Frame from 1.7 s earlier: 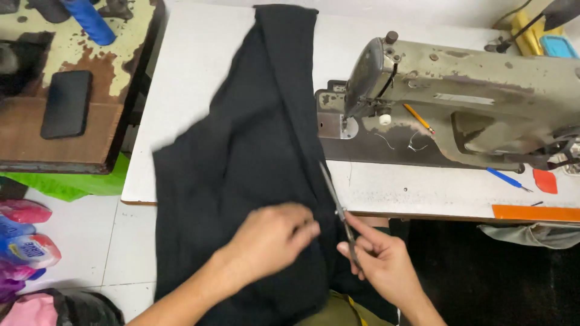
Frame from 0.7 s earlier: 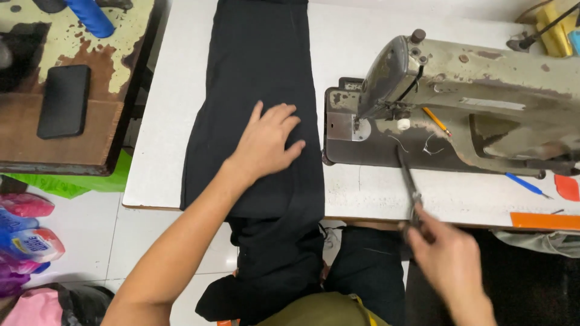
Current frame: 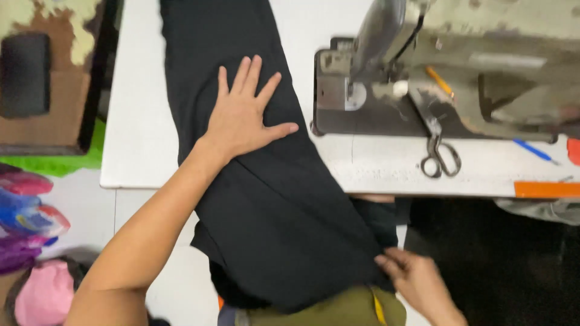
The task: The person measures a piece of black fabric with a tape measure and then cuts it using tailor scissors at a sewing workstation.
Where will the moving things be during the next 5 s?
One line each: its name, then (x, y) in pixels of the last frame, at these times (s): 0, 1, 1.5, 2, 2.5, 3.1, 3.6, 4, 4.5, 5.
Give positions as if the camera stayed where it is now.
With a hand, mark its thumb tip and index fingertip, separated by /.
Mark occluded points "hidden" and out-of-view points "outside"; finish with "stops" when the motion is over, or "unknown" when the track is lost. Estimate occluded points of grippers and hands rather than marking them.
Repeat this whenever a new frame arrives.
metal tailor scissors: (433, 131) (425, 136) (338, 206) (333, 198) (332, 192) (330, 192) (330, 193) (327, 191) (327, 189) (328, 185)
black fabric trousers: (263, 172) (248, 161) (243, 161) (242, 159) (242, 158) (244, 157) (243, 163) (243, 166) (249, 177) (253, 185)
left hand: (296, 128)/(279, 73) (317, 168)/(288, 108) (318, 186)/(292, 121) (303, 163)/(275, 102) (310, 178)/(283, 116) (299, 157)/(280, 100) (299, 168)/(280, 110) (290, 150)/(269, 94) (289, 145)/(268, 92) (292, 149)/(272, 95)
right hand: (379, 263)/(381, 255) (437, 171)/(442, 170) (344, 243)/(353, 254) (344, 233)/(356, 249) (340, 225)/(346, 239) (338, 223)/(338, 238) (335, 227)/(342, 240) (334, 224)/(340, 239) (330, 223)/(336, 237) (329, 218)/(339, 233)

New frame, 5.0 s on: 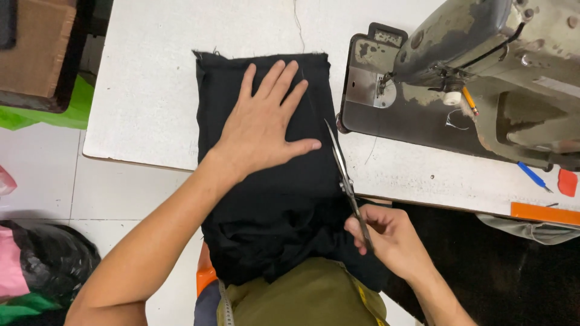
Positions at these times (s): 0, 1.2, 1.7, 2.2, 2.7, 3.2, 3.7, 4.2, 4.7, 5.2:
metal tailor scissors: (348, 187) (338, 162) (340, 158) (372, 173) (437, 146) (451, 170) (473, 206) stops
black fabric trousers: (270, 177) (276, 191) (275, 196) (264, 197) (275, 226) (256, 238) (198, 202) (282, 245) outside (265, 188)
narrow black fabric strip: hidden hidden hidden (356, 146) (429, 154) (435, 160) (440, 166) (440, 166) (440, 166) hidden
left hand: (320, 144)/(305, 80) (331, 187)/(315, 118) (329, 189)/(315, 119) (288, 192)/(303, 160) (287, 258)/(273, 206) (230, 258)/(201, 240) outside (281, 279)/(272, 214) (47, 249)/(61, 245) (260, 271)/(258, 247)
right hand: (347, 222)/(356, 238) (334, 190)/(342, 212) (337, 188)/(354, 209) (385, 207)/(409, 216) (439, 183)/(449, 167) (257, 283)/(248, 227) (373, 192)/(330, 176) (349, 230)/(326, 218) (282, 289)/(259, 252) (414, 71)/outside

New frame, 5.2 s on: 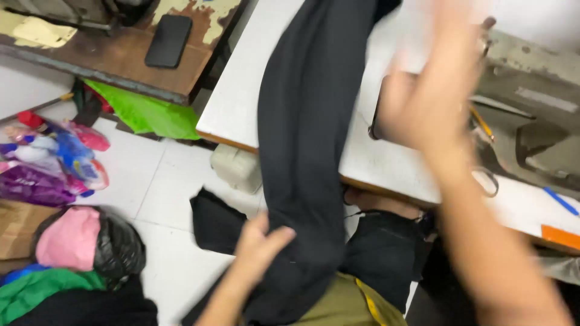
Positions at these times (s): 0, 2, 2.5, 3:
black fabric trousers: (304, 172) outside outside outside
crumpled black garment: (100, 308) (100, 308) (92, 318) (82, 324)
left hand: (291, 231)/(291, 217) outside (71, 299)/(79, 304) (44, 298)/(42, 289)

